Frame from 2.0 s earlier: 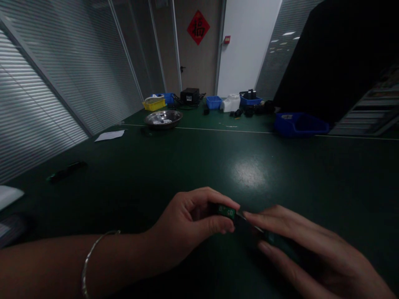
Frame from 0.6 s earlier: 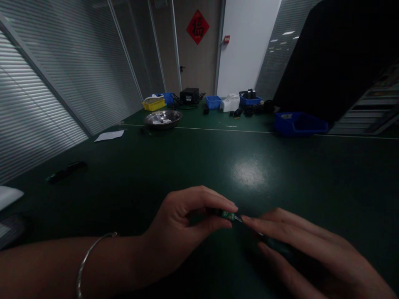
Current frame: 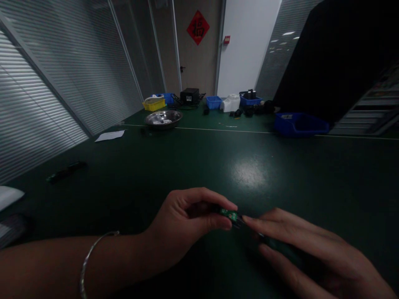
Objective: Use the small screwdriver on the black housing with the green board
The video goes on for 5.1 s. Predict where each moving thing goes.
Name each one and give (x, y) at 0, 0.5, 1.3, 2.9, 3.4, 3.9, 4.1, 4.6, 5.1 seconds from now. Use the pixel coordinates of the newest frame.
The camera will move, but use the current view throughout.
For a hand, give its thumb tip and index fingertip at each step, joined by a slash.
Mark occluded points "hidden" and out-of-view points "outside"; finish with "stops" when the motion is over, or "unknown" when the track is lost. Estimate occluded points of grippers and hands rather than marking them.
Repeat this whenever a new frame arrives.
small green-handled screwdriver: (268, 241) (268, 241) (275, 233) hidden hidden hidden (270, 230) (268, 239) (268, 240)
small black housing: (221, 212) (222, 210) (233, 261) (243, 247) (242, 235) (243, 229) (238, 218) (223, 211) (222, 214)
small green circuit board: (229, 215) (230, 213) hidden (253, 249) hidden hidden hidden (228, 214) (227, 217)
left hand: (235, 227)/(234, 210) (235, 225)/(233, 207) (243, 254)/(252, 251) (266, 298)/(257, 241) (262, 268)/(255, 233) (247, 247)/(263, 235) (235, 221)/(251, 213) (235, 224)/(243, 211) (240, 230)/(248, 217)
right hand: (261, 254)/(244, 224) (259, 249)/(239, 217) (266, 241)/(251, 216) unknown

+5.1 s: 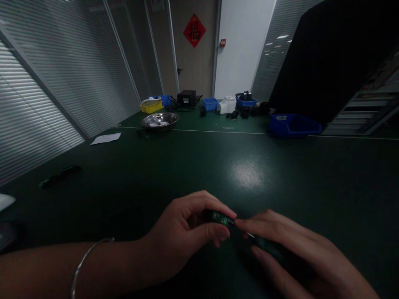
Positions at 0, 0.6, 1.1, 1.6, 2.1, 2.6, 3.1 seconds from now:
small green-handled screwdriver: (261, 242) (261, 243) (260, 241) (262, 239) (260, 237) (261, 240) (268, 231)
small black housing: (216, 217) (218, 219) (225, 215) (223, 217) (219, 212) (219, 215) (224, 225)
small green circuit board: (221, 219) (221, 221) (222, 219) (229, 221) (222, 213) (223, 216) (224, 218)
left hand: (233, 233)/(240, 220) (235, 235)/(239, 222) (227, 217)/(231, 200) (229, 224)/(237, 217) (225, 218)/(234, 209) (229, 225)/(234, 217) (225, 220)/(235, 223)
right hand: (254, 250)/(233, 230) (255, 253)/(236, 232) (256, 251)/(237, 224) (256, 251)/(238, 224) (256, 249)/(238, 227) (254, 248)/(237, 226) (260, 244)/(246, 220)

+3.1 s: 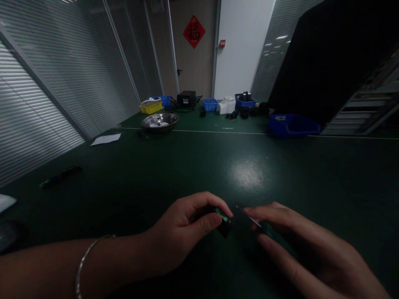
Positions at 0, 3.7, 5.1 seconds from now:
small green-handled screwdriver: (267, 230) (294, 270) (260, 234)
left hand: (225, 219)/(234, 222) (232, 233)/(242, 215) (240, 261)/(238, 216)
right hand: (260, 243)/(246, 219) (254, 260)/(274, 264) (257, 241)/(233, 222)

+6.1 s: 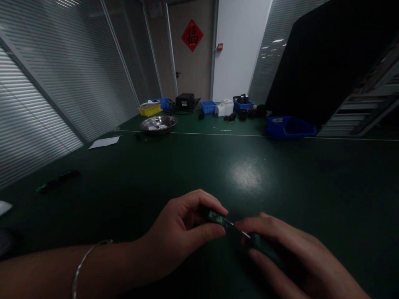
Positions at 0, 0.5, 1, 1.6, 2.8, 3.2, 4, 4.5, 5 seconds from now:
small green-handled screwdriver: (256, 242) (257, 246) (257, 247) (257, 249) (257, 243) (256, 244) (267, 237) (274, 232) (269, 232)
small black housing: (211, 215) (212, 218) (211, 220) (215, 223) (213, 207) (216, 210) (223, 223) hidden hidden
small green circuit board: (216, 218) (216, 222) (216, 223) (219, 226) (219, 213) (221, 214) (228, 223) (239, 245) (250, 267)
left hand: (228, 233)/(229, 219) (230, 238)/(228, 224) (231, 241)/(229, 226) (234, 251)/(233, 227) (221, 218)/(215, 199) (223, 219)/(222, 203) (230, 230)/(226, 217) (239, 269)/(252, 283) (243, 278)/(262, 257)
right hand: (252, 254)/(237, 234) (251, 257)/(233, 239) (251, 255)/(234, 240) (253, 255)/(233, 239) (254, 249)/(234, 227) (255, 252)/(232, 228) unknown

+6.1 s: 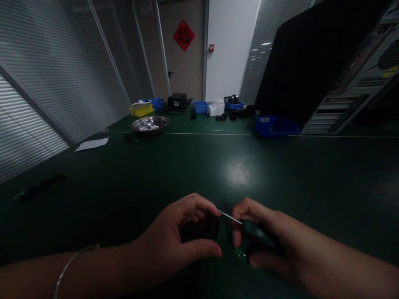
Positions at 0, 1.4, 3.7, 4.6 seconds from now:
small green-handled screwdriver: (249, 229) (263, 226) hidden (236, 233)
small black housing: (210, 227) (216, 248) (214, 233) (210, 232)
small green circuit board: (241, 254) (239, 241) hidden (218, 238)
left hand: (225, 256)/(221, 220) outside/(232, 241) (229, 271)/(229, 221) (227, 267)/(221, 220)
right hand: (257, 262)/(236, 239) (251, 246)/(237, 199) unknown

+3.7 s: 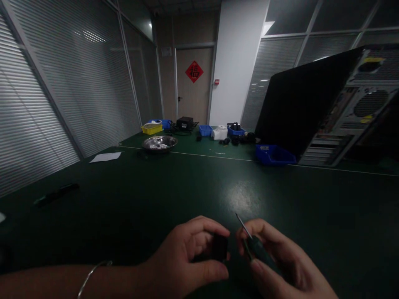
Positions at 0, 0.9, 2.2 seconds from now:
small black housing: (219, 248) (215, 249) (216, 235)
small green circuit board: hidden (222, 253) (215, 240)
left hand: (231, 284)/(231, 238) (229, 283)/(224, 238) (217, 243)/(225, 231)

